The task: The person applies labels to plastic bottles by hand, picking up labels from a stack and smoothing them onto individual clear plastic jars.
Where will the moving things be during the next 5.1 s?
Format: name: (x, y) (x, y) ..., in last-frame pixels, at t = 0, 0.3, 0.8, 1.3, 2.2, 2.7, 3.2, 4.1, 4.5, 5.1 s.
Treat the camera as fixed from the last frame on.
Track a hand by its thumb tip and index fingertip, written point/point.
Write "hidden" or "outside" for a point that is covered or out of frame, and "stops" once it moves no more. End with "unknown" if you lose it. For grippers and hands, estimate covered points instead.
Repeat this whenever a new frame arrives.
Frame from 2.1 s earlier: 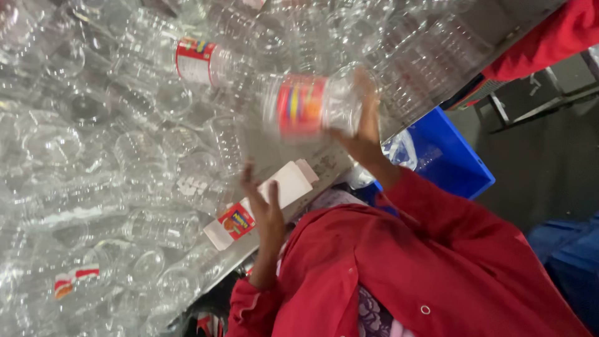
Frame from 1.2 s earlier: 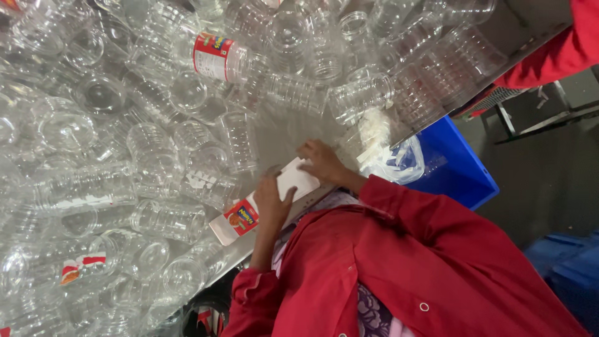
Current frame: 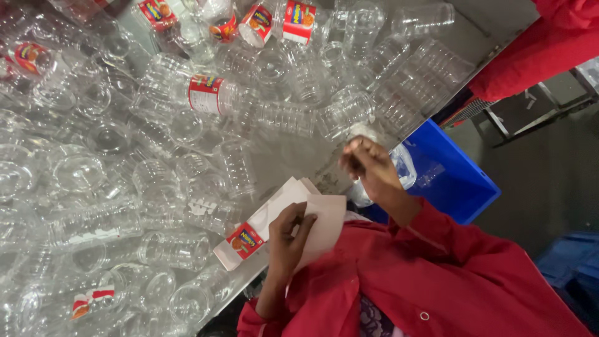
clear plastic jar: (237, 168) (237, 168) (237, 168) (237, 168) (237, 168) (260, 174) (346, 224) (336, 175) (312, 194) (322, 67)
red label with white back: (320, 223) (327, 238) (277, 218) (322, 205) (330, 212) (389, 204) (353, 225) (325, 187) (309, 196) (325, 57)
left hand: (314, 217)/(309, 205) (323, 216)/(320, 211) (248, 199)/(243, 192) (320, 206)/(311, 195) (321, 214)/(320, 210) (269, 203)/(258, 181) (327, 221)/(318, 206) (310, 209)/(312, 198) (303, 228)/(304, 220) (258, 234)/(221, 210)
right hand: (351, 146)/(343, 155) (327, 205)/(330, 203) (314, 219)/(309, 216) (325, 192)/(325, 189) (366, 193)/(362, 175) (390, 186)/(381, 187) (358, 207)/(360, 202) (352, 199)/(356, 161) (335, 202)/(340, 194) (308, 151)/(322, 119)

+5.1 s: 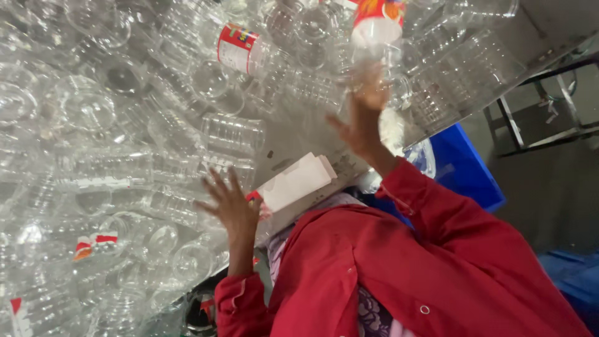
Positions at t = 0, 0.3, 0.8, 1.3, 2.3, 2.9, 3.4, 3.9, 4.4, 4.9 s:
clear plastic jar: (378, 26) (430, 36) stops
clear plastic jar: hidden (246, 223) (256, 223) (282, 134) (282, 154) stops
red label with white back: (378, 17) (426, 35) stops
red label with white back: (292, 183) (292, 180) (299, 181) (308, 176) (312, 146) (316, 193) (316, 199) (307, 210) (304, 203) (221, 181)
left hand: (261, 195)/(228, 165) (241, 189)/(234, 181) (264, 213)/(247, 214) (296, 156)/(295, 142) (301, 187)/(278, 164) (306, 190)/(303, 192) (306, 194)/(302, 186) (300, 199)/(295, 190) (297, 195)/(295, 186) (162, 188)/(143, 177)
right hand: (329, 120)/(351, 89) (317, 166)/(319, 158) (322, 153)/(324, 151) (325, 163)/(323, 152) (333, 131)/(330, 127) (314, 175)/(311, 168) (331, 146)/(327, 155) (337, 137)/(335, 139) (340, 136)/(336, 139) (303, 167)/(297, 163)

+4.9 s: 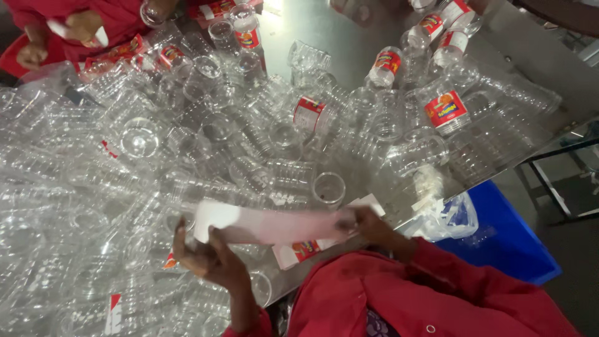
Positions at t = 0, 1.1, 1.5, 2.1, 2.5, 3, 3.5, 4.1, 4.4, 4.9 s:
clear plastic jar: (328, 189) (328, 189) (328, 189) (326, 206) (366, 234) (359, 232) (361, 235) (337, 206) (339, 200) (354, 212)
red label with white back: (273, 225) (359, 252) (368, 250) (431, 233) (407, 221) (376, 257) (369, 256) (340, 220) (342, 221) (344, 226)
left hand: (228, 228)/(217, 218) (350, 240)/(349, 234) (363, 249)/(359, 244) (329, 231)/(320, 211) (348, 243)/(341, 226) (354, 272)/(343, 223) (350, 269)/(342, 228) (328, 251)/(332, 247) (324, 248)/(338, 249) (338, 260)/(335, 244)
right hand: (340, 222)/(336, 219) (439, 205)/(439, 201) (428, 220)/(425, 211) (431, 213)/(424, 213) (404, 203)/(402, 202) (377, 242)/(379, 233) (378, 232)/(375, 220) (368, 229)/(372, 216) (377, 221)/(377, 210) (369, 251)/(366, 245)

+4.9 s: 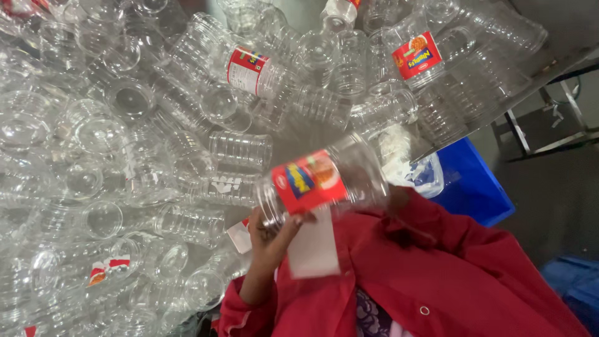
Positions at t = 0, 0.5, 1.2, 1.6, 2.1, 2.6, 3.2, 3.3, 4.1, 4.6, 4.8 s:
clear plastic jar: (321, 181) (308, 169) (309, 186) (310, 166) hidden hidden hidden hidden hidden hidden hidden
red label with white back: (308, 184) (300, 168) (307, 186) (305, 168) hidden hidden hidden hidden hidden hidden hidden
red label with white back: hidden hidden hidden hidden (311, 194) (310, 186) (297, 187) (307, 169) (326, 205) (327, 203) (320, 203)
left hand: (302, 225)/(299, 207) (291, 202)/(287, 191) (298, 224)/(301, 225) (300, 213)/(282, 196) (302, 215)/(283, 188) (305, 200)/(288, 179) (344, 221)/(337, 205) (326, 213)/(304, 195) (320, 198)/(313, 192) (319, 202)/(313, 197) (317, 203)/(308, 202)
right hand: (334, 207)/(331, 201) (323, 222)/(318, 217) (342, 206)/(345, 191) (336, 170)/(336, 122) (328, 173)/(331, 166) (316, 159)/(317, 154) (305, 160)/(306, 161) (321, 142)/(321, 143) (321, 182)/(322, 175) (327, 185)/(324, 184) (356, 143)/(346, 154)

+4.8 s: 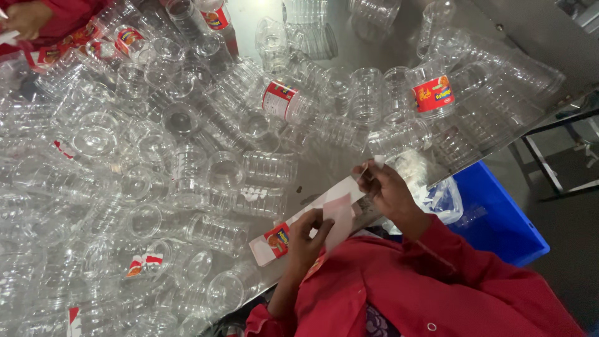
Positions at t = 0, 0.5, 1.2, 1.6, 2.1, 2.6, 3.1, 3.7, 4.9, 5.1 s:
clear jar with white label residue: (258, 199) (258, 199) (258, 199) (258, 199) (258, 199) (258, 199) (258, 199) (262, 211) (352, 243) (358, 244)
red label with white back: (335, 221) (285, 204) (345, 240) (349, 229) (379, 231) (383, 218) (371, 229) (411, 218) (405, 208) (359, 259)
left hand: (332, 221)/(324, 219) (236, 216)/(235, 207) (341, 224)/(339, 220) (339, 220)/(337, 210) (365, 222)/(363, 215) (345, 231)/(355, 223) (351, 233)/(352, 229) (288, 223)/(277, 203) (341, 233)/(323, 208) (329, 234)/(324, 205)
right hand: (368, 166)/(359, 175) (344, 202)/(342, 198) (341, 217)/(342, 214) (405, 186)/(400, 184) (381, 208)/(381, 210) (443, 207)/(445, 195) (426, 195)/(432, 190) (416, 203)/(409, 204) (402, 192)/(396, 189) (359, 244)/(362, 232)

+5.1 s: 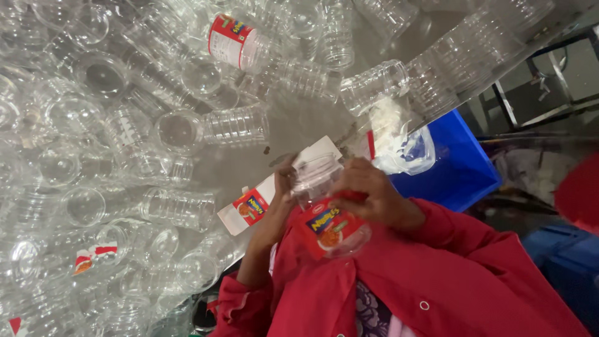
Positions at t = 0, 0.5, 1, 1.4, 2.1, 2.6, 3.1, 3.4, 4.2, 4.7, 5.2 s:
clear jar with white label residue: (332, 206) (336, 204) (317, 152) (307, 165) hidden hidden outside outside outside outside hidden
red label with white back: (334, 223) (338, 204) (307, 161) (304, 164) hidden hidden outside outside outside outside hidden
red label with white back: (304, 161) (304, 161) hidden hidden (300, 170) (317, 176) (327, 179) (325, 192) (325, 192) (274, 155) (343, 188)
left hand: (300, 196)/(293, 161) (314, 218)/(303, 178) (297, 186)/(301, 176) (297, 191)/(303, 188) (279, 185)/(263, 167) (307, 176)/(299, 163) (317, 182)/(315, 177) (317, 185)/(316, 179) (313, 190)/(305, 190) (215, 169)/(182, 165) (331, 185)/(330, 177)
right hand: (333, 203)/(337, 192) (343, 187)/(346, 177) (334, 178)/(355, 136) (326, 178)/(330, 147) (322, 146)/(330, 141) (316, 162)/(315, 162) (332, 155)/(331, 155) (331, 168)/(331, 165) (357, 133)/(349, 135) (334, 161)/(329, 154) (337, 170)/(339, 164)

